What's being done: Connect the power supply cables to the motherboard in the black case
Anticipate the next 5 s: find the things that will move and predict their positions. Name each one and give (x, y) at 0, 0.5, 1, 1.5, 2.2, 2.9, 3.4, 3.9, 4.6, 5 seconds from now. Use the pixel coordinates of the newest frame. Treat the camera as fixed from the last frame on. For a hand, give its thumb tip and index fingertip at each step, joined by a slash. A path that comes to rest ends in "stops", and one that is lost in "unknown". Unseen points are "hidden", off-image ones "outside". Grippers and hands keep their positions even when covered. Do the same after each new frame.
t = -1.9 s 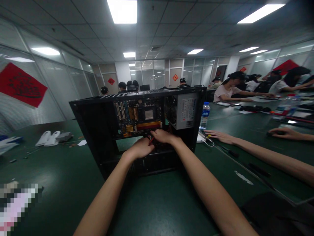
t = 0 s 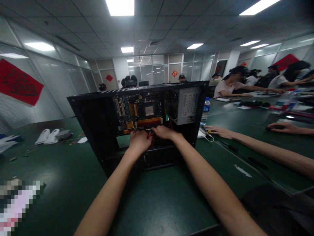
multicolored power cable bundle with black connector: (153, 136) (154, 137) (154, 136) (153, 136) (153, 135) (153, 136) (154, 136) (153, 136) (147, 129) hidden
left hand: (151, 136)/(147, 140) (151, 136)/(148, 140) (151, 136)/(148, 140) (151, 137)/(147, 140) (150, 136)/(147, 139) (150, 135)/(149, 136) (151, 136)/(149, 137) (148, 134)/(148, 134) (144, 132)/(144, 129) unknown
right hand: (152, 128)/(154, 133) (152, 129)/(155, 132) (152, 128)/(154, 133) (157, 130)/(156, 131) (158, 133)/(156, 132) (156, 132)/(154, 132) (158, 132)/(156, 131) (158, 132)/(155, 131) (146, 128)/(143, 128) (145, 138)/(136, 134)

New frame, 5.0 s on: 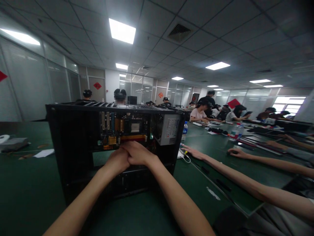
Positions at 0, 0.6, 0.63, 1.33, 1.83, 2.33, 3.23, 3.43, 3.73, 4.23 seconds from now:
multicolored power cable bundle with black connector: hidden hidden hidden (130, 153) (134, 159) (131, 142) (153, 156) (155, 157) (158, 168) (163, 151)
right hand: (128, 157)/(119, 151) (130, 157)/(124, 152) (130, 157)/(124, 151) (129, 153)/(129, 160) (143, 169)/(140, 167) (127, 150)/(125, 146) (122, 179)/(128, 173) (124, 189)/(131, 177) (132, 203)/(141, 183) (141, 173)/(145, 160)

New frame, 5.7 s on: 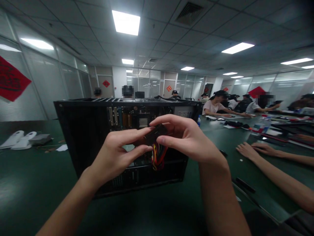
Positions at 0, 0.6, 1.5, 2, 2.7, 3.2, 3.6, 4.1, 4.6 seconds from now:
multicolored power cable bundle with black connector: (158, 149) (147, 152) (145, 147) (144, 151) (140, 151) (140, 153) stops
left hand: (151, 149)/(153, 129) (141, 162)/(147, 139) (133, 148)/(133, 124) (134, 140)/(136, 126) (140, 145)/(136, 154) (140, 149)/(137, 156) (138, 149)/(136, 154) (137, 148)/(134, 153) (138, 150)/(135, 156)
right hand: (156, 142)/(147, 126) (143, 161)/(130, 126) (141, 137)/(127, 129) (137, 139)/(131, 134) (145, 143)/(143, 142) (146, 146)/(144, 144) stops

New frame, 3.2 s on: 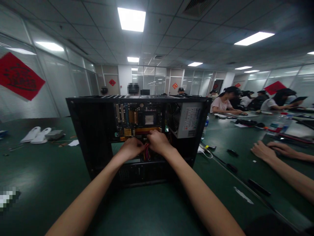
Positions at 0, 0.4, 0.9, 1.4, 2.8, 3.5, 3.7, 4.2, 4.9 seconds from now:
left hand: (146, 146)/(143, 152) (144, 145)/(142, 150) (143, 144)/(140, 149) (143, 146)/(141, 152) (144, 145)/(147, 143) (145, 145)/(148, 144) (146, 145)/(148, 144) (143, 144)/(145, 140) (144, 141)/(142, 143)

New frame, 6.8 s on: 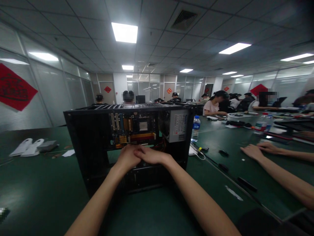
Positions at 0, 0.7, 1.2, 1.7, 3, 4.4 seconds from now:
multicolored power cable bundle with black connector: hidden (144, 154) (144, 156) (153, 152) (148, 154) (150, 164)
left hand: (140, 153)/(143, 154) (140, 148)/(139, 153) (142, 147)/(144, 149) (139, 158)/(142, 157) (142, 150)/(144, 132) (144, 159)/(150, 133)

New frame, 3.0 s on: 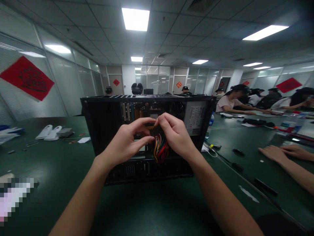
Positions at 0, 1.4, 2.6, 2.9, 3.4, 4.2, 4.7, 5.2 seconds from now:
multicolored power cable bundle with black connector: (160, 144) (162, 155) (155, 142) (157, 147) (154, 146) (151, 148) stops
left hand: (154, 140)/(157, 122) (155, 149)/(163, 124) (148, 143)/(149, 125) (145, 141)/(146, 127) (151, 137)/(151, 146) (150, 143)/(148, 150) stops
right hand: (159, 117)/(157, 129) (144, 141)/(147, 140) (154, 132)/(148, 127) (149, 140)/(143, 138) (154, 134)/(151, 132) (156, 142)/(155, 140) stops

